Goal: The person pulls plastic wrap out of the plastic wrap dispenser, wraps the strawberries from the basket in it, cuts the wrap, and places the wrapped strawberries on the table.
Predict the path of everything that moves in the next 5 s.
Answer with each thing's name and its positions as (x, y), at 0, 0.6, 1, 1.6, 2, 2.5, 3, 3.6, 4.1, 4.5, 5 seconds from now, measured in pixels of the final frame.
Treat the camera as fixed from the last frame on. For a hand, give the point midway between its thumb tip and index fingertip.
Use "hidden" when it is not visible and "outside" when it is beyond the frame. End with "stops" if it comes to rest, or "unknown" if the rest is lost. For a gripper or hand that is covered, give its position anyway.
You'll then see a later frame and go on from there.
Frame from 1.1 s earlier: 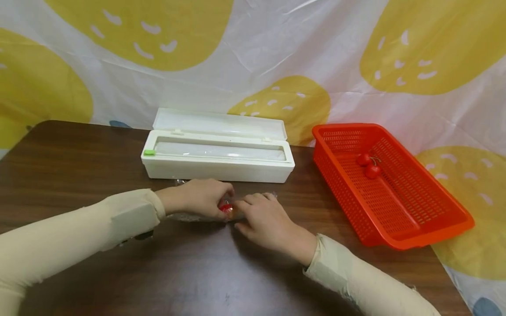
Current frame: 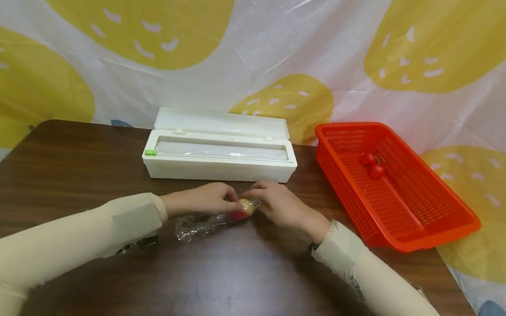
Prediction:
red and yellow strawberry in plastic wrap: (243, 209) (250, 217) (246, 209) (246, 215) (238, 210) (241, 198) (240, 184) (239, 179) (235, 166) (233, 163) (235, 157)
left hand: (237, 205) (246, 216) (244, 208) (245, 215) (239, 207) (237, 195) (237, 182) (234, 172) (232, 161) (231, 159) (234, 153)
right hand: (247, 198) (248, 182) (253, 176) (256, 168) (258, 163) (245, 176) (232, 191) (231, 187) (220, 197) (211, 206) (210, 212)

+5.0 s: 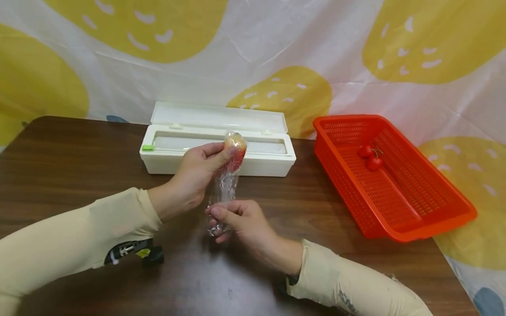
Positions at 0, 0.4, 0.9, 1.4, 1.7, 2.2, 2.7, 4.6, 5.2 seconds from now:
red and yellow strawberry in plastic wrap: (234, 152) (229, 160) (238, 177) (231, 175) (237, 188) (232, 193) (227, 194) hidden hidden
left hand: (232, 148) (229, 154) (236, 176) (228, 172) (234, 191) (235, 186) (229, 184) unknown
right hand: (209, 207) (224, 189) (236, 169) (244, 160) (238, 165) (229, 174) (226, 179) (250, 178) (250, 180)

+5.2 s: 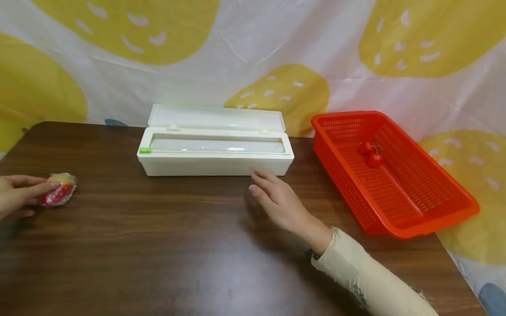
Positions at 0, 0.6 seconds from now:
right hand: (248, 180) (267, 153)

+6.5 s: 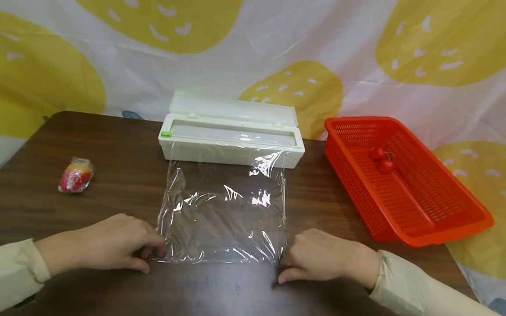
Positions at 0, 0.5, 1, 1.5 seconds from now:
left hand: (158, 259) (177, 238) (181, 238) unknown

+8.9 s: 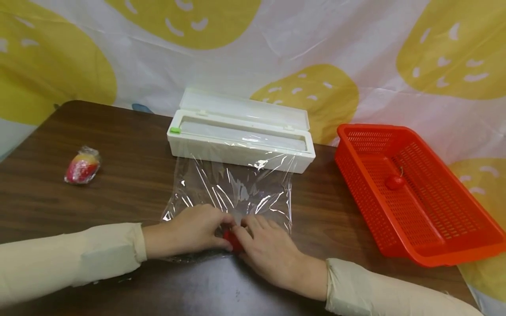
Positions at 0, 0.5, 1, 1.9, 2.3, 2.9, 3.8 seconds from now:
red strawberry: (232, 241) (233, 243) (238, 235) (238, 229) (239, 227) (239, 225) (244, 217)
sheet of clear plastic wrap: (231, 204) (233, 203) (234, 198) (238, 193) (237, 191) (241, 184) (239, 182)
left hand: (232, 236) (231, 233) (237, 234) (240, 219) (238, 217) (240, 213) (243, 217)
right hand: (233, 234) (233, 237) (239, 231) (239, 222) (242, 222) (244, 217) (245, 215)

